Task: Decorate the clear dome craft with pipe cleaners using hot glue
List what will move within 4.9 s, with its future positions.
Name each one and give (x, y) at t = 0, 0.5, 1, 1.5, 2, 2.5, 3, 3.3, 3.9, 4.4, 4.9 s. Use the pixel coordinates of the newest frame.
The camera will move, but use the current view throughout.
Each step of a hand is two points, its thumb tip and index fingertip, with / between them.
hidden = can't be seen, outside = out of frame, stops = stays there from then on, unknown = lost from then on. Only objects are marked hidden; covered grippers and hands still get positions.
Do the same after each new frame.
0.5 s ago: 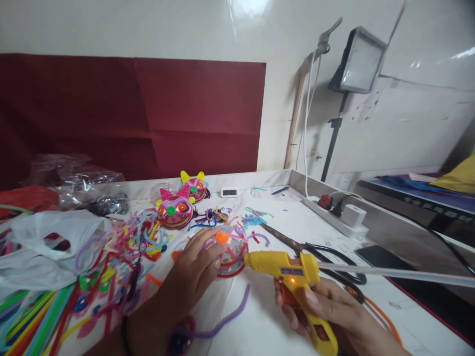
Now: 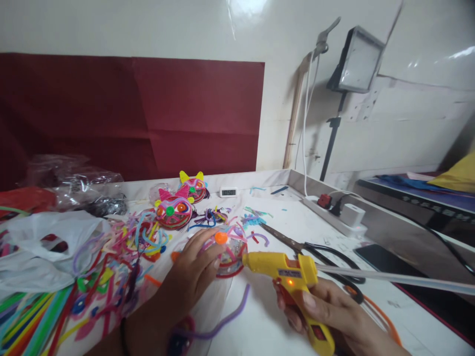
yellow hot glue gun: (295, 279) (296, 280) (300, 277) (304, 277) (297, 280) (294, 274) (294, 272) (294, 272) (292, 297) (289, 319) (290, 325)
right hand: (298, 292)/(281, 309) (300, 292)/(281, 306) (306, 289)/(281, 301) (309, 289)/(281, 298) (299, 291)/(278, 301) (298, 282)/(278, 298) (298, 279)/(280, 290) (299, 283)/(280, 294) unknown

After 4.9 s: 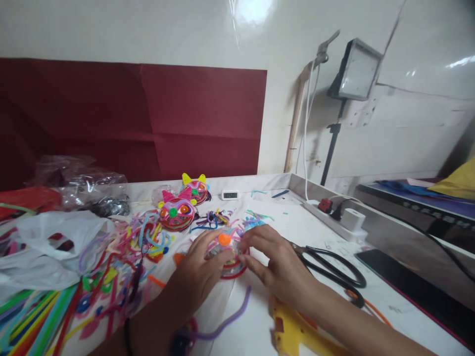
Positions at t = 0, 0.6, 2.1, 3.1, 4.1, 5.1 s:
left hand: (218, 262)/(233, 257) (217, 260)/(232, 255) (219, 259)/(231, 251) (219, 260)/(230, 251) (218, 259)/(230, 251) (216, 253)/(227, 246)
right hand: (243, 255)/(241, 256) (240, 250)/(234, 238) (244, 253)/(234, 236) (245, 252)/(236, 234) (245, 249)/(236, 229) (248, 242)/(240, 228)

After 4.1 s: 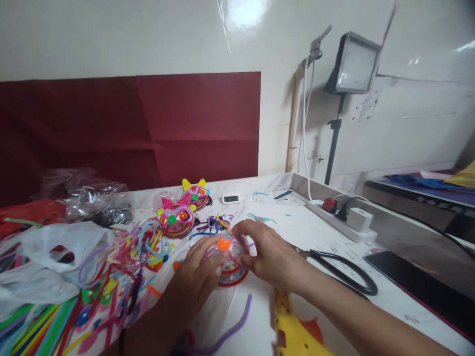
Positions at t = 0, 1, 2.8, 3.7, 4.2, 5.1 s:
yellow hot glue gun: (293, 334) (293, 334) (277, 326) (251, 318) (249, 317) (254, 314)
left hand: (216, 267)/(227, 258) (214, 261)/(225, 253) (213, 256)/(226, 248) stops
right hand: (243, 256)/(234, 235) (246, 249)/(237, 234) outside/(278, 331) (256, 351)/(249, 321) (257, 347)/(247, 317) (270, 342)/(252, 310)

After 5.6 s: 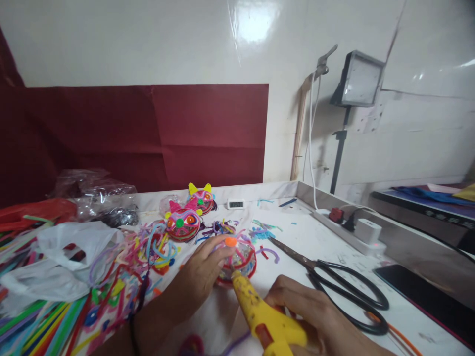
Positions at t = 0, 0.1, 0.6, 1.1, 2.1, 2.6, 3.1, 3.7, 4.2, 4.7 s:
yellow hot glue gun: (267, 320) (267, 320) (266, 320) (267, 320) (265, 327) (267, 337) (270, 345) stops
right hand: (285, 351)/(268, 323) (285, 352)/(268, 324) (280, 343)/(265, 313) (282, 351)/(268, 320) outside/(270, 337) unknown

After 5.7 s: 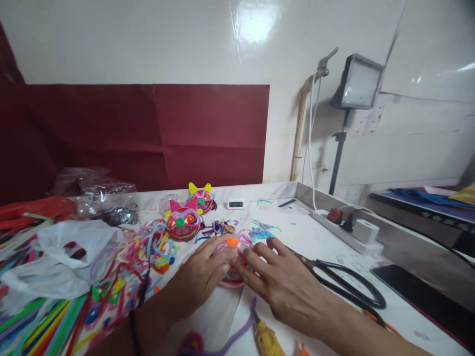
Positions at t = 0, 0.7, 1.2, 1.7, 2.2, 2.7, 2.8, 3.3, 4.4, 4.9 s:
left hand: (223, 264)/(237, 254) (224, 262)/(237, 254) (224, 257)/(235, 255) (223, 257)/(236, 254) (223, 256)/(235, 256) (223, 257)/(237, 256) (223, 256)/(236, 257) (225, 258)/(238, 254) (228, 285)/(221, 237) (228, 297)/(216, 237)
right hand: (250, 277)/(237, 265) (248, 276)/(239, 267) (246, 276)/(236, 267) (260, 271)/(239, 255) (260, 275)/(238, 256) (260, 275)/(238, 256) (261, 275)/(237, 256) (262, 276)/(237, 252) (261, 271)/(252, 240) (266, 266)/(257, 237)

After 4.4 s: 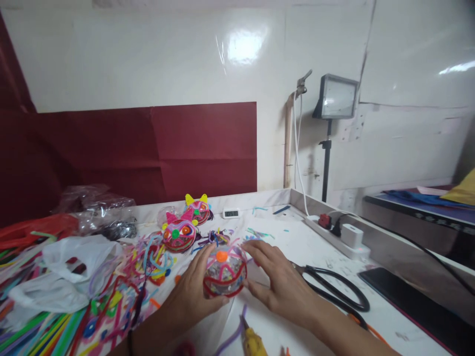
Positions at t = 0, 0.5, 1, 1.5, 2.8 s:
left hand: (221, 294)/(214, 247) (220, 306)/(209, 247) (214, 313)/(206, 257) (220, 296)/(203, 244) (216, 267)/(213, 250)
right hand: (249, 279)/(240, 249) (254, 273)/(247, 246) (249, 284)/(242, 260) (255, 281)/(247, 250) (249, 261)/(247, 254)

